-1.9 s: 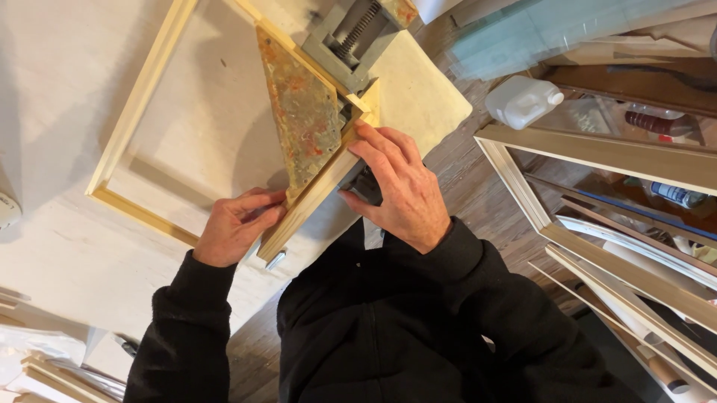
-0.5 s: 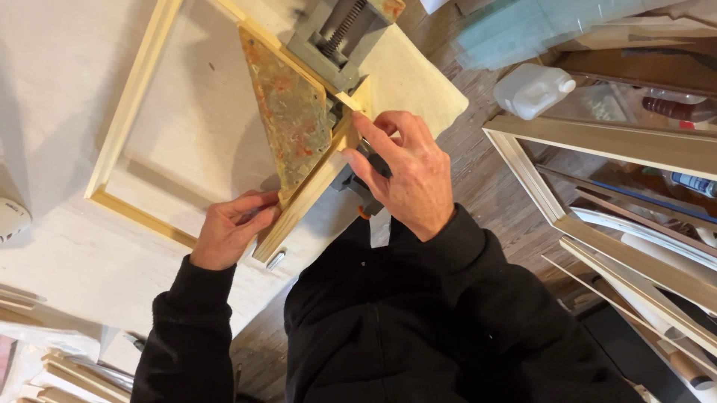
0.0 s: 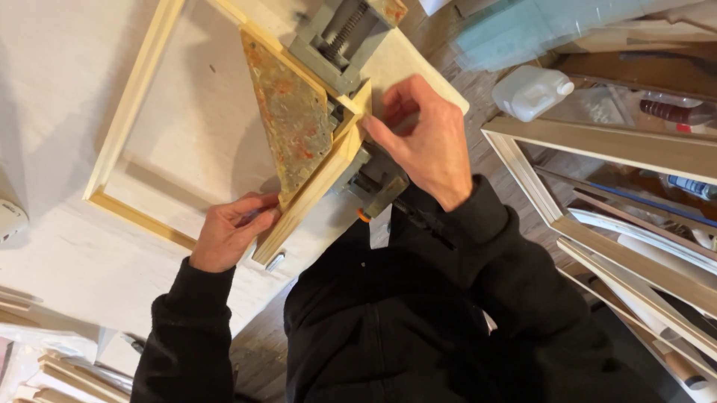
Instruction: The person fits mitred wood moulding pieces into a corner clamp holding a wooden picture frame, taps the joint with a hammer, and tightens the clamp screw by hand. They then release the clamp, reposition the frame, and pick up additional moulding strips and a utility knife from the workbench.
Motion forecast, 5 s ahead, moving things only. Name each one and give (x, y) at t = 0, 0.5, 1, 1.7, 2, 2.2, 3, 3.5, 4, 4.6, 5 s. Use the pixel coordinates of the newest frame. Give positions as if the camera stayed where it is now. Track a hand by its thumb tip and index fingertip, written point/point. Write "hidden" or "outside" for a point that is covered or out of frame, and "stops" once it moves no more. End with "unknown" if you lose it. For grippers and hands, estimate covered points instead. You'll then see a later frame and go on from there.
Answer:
short mitred wood strip: (307, 198) (308, 197) (301, 203) (301, 204) (303, 206) (301, 205) (297, 204) (297, 206) (297, 201) (267, 259) (267, 259)
black clamp screw handle: (431, 227) (431, 227) (431, 227) (431, 227) (431, 227) (431, 227) (431, 227) (426, 237) (420, 233) (417, 236) (416, 230)
left hand: (272, 216)/(280, 197) (270, 219)/(278, 198) (269, 220)/(278, 201) (266, 221)/(274, 202) (265, 223)/(275, 203) (273, 217)/(281, 200) (260, 227)/(268, 209) (260, 228)/(268, 209) (262, 224)/(269, 207) (347, 184)/(327, 138) (354, 204)/(346, 187)
right hand: (372, 120)/(387, 106) (429, 91)/(431, 67) (348, 127)/(364, 117) (358, 120)/(361, 123) (357, 122)/(362, 119) (358, 125)/(361, 130) (411, 243)/(421, 222) (430, 225)/(409, 236) (429, 223)/(405, 236) (418, 241)/(413, 231) (421, 219)/(424, 207)

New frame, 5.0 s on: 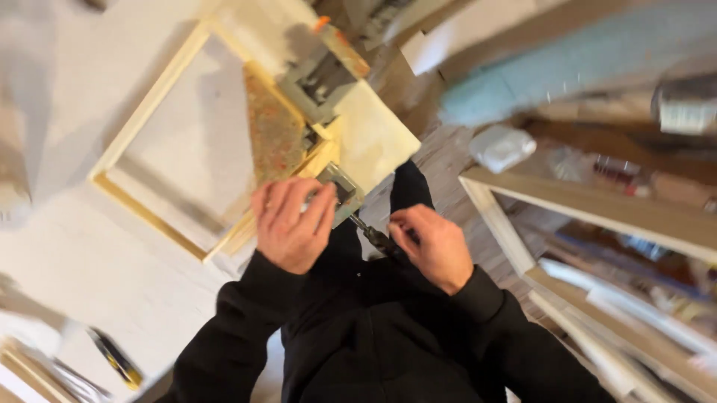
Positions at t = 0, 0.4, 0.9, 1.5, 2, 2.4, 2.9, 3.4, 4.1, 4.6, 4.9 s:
black clamp screw handle: (384, 243) (398, 246) (398, 246) (398, 246) (402, 232) (431, 210) (422, 206) (383, 253) stops
black clamp screw handle: hidden (426, 17) (426, 17) (426, 17) (418, 8) outside outside (352, 55) stops
small metal strip of V-nails: (244, 260) (244, 260) (244, 260) (244, 260) (244, 260) (244, 260) (244, 260) (244, 260) (295, 314) (310, 322) (315, 327)
left hand: (333, 202)/(328, 185) (360, 170)/(337, 134) (373, 157)/(348, 136) (383, 160)/(357, 141) (384, 217)/(341, 214) (437, 189)/(444, 213) (425, 191)/(428, 199) (355, 241)/(332, 245) (310, 315)/(300, 304) (318, 326)/(318, 311) (320, 332)/(322, 318)
right hand: (389, 226)/(393, 217) (355, 137)/(370, 130) (366, 127)/(378, 128) (372, 127)/(389, 128) (424, 26)/outside (441, 5)/outside outside (418, 23)/outside (297, 315)/(277, 314) (319, 312)/(311, 309) (326, 319)/(320, 307)

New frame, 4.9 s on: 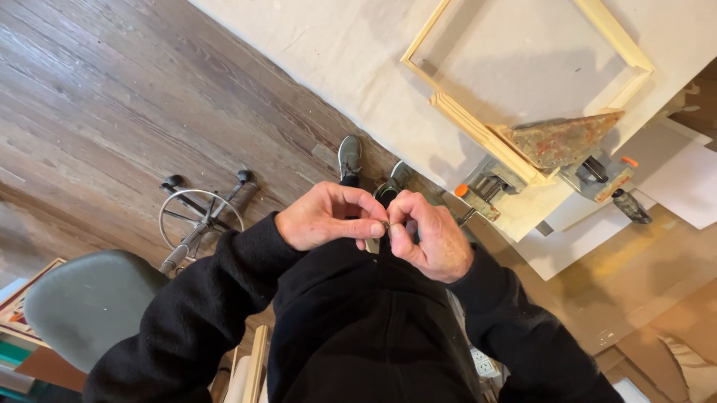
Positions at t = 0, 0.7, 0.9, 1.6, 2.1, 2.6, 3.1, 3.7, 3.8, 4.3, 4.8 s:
small metal strip of V-nails: (383, 226) (375, 229) (377, 232) (378, 227) (375, 227) (364, 221) (377, 230) (388, 237) (388, 240) (399, 240) (360, 72)
left hand: (374, 230)/(383, 225) (364, 234)/(372, 227) (363, 235)/(373, 230) (367, 232)/(379, 229) (361, 235)/(371, 226) (353, 227)/(363, 220) (370, 238)/(378, 230) (381, 243)/(388, 239) (381, 246)/(389, 241) (390, 243)/(399, 239) (363, 86)/(369, 72)
right hand: (388, 232)/(397, 221) (383, 237)/(383, 224) (386, 240)/(385, 226) (391, 241)/(399, 230) (390, 237)/(388, 222) (389, 238)/(381, 218) (388, 243)/(378, 224) (398, 249)/(393, 230) (398, 249)/(394, 234) (407, 247)/(413, 234) (483, 210)/(473, 216)

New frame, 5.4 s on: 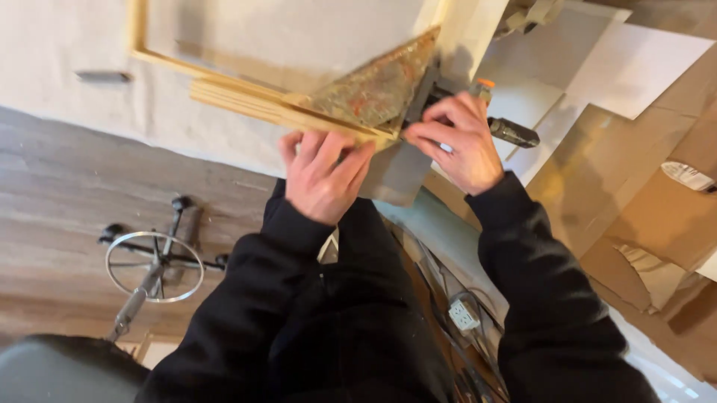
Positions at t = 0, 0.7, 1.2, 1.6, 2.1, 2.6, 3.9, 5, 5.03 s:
wooden-handled hammer: hidden hidden hidden hidden (471, 185) (441, 210) (457, 212) (444, 225) (439, 219)
left hand: (367, 154)/(370, 144) (388, 143)/(388, 132) (386, 141)/(385, 136) (385, 141)/(385, 135) (390, 143)/(387, 144) (386, 146)/(384, 145) (384, 144)/(385, 141) (387, 148)/(421, 74) (386, 147)/(420, 75)
right hand: (412, 138)/(414, 129) (406, 136)/(402, 126) outside (604, 1)/(592, 27) (469, 237)/(469, 222) (445, 258)/(457, 230) (456, 263)/(470, 237) (444, 267)/(449, 252) (444, 263)/(449, 249)

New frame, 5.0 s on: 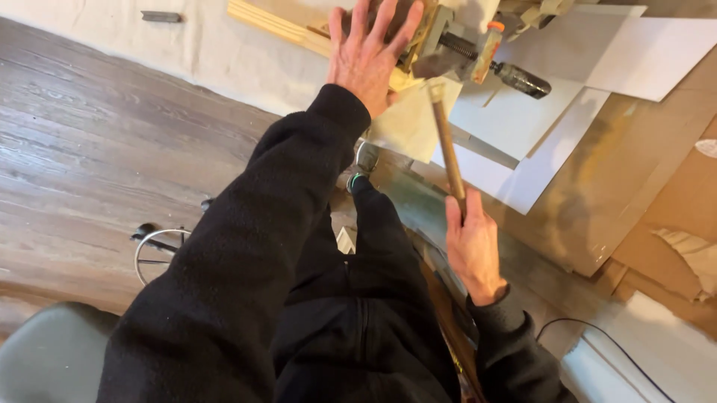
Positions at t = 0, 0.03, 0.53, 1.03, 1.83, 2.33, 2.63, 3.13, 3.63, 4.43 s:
black clamp screw handle: hidden hidden hidden hidden hidden (336, 178) (338, 176) (324, 176) (327, 173) (328, 196)
black clamp screw handle: (523, 81) (523, 81) (523, 81) (523, 81) (523, 81) (523, 81) (518, 74) (503, 65) (515, 48) (530, 36)
wooden-handled hammer: (445, 140) (440, 138) (477, 119) (430, 120) outside outside outside stops
left hand: (392, 94)/outside (392, 93)/outside (394, 77)/outside (384, 81)/outside (393, 92)/outside (361, 176)/(330, 165) (355, 167)/(337, 184) (340, 175)/(331, 188) (350, 182)/(337, 180) (317, 184)/(340, 196)
right hand: (450, 199)/(456, 186) (451, 198)/(456, 186) (462, 192)/(464, 179) (445, 182)/(448, 170) (576, 61)/(583, 42) unknown

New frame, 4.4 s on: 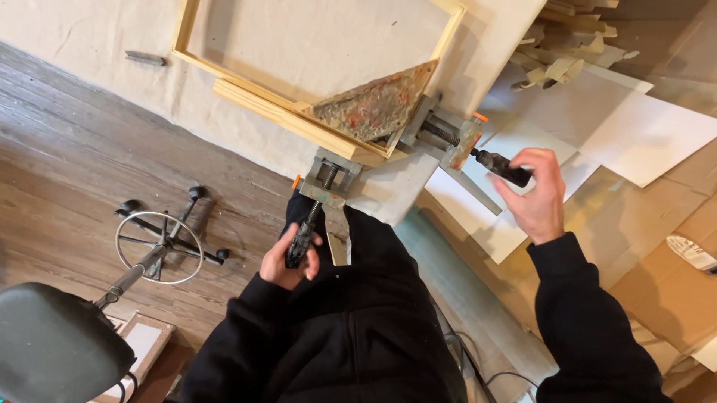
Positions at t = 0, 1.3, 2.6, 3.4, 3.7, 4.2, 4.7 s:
light wooden picture frame: (319, 45) (319, 45) (324, 42) outside (184, 1) (193, 57) (186, 76)
black clamp screw handle: (505, 169) (495, 159) stops
left hand: (292, 228)/(312, 243) (345, 156)/(312, 98) (218, 32)/outside outside outside outside outside
right hand: (498, 173)/(512, 162) (506, 177)/(537, 152) (465, 50)/(481, 18) outside (431, 97)/(426, 45) (398, 179)/(386, 148) (423, 209)/(383, 174)

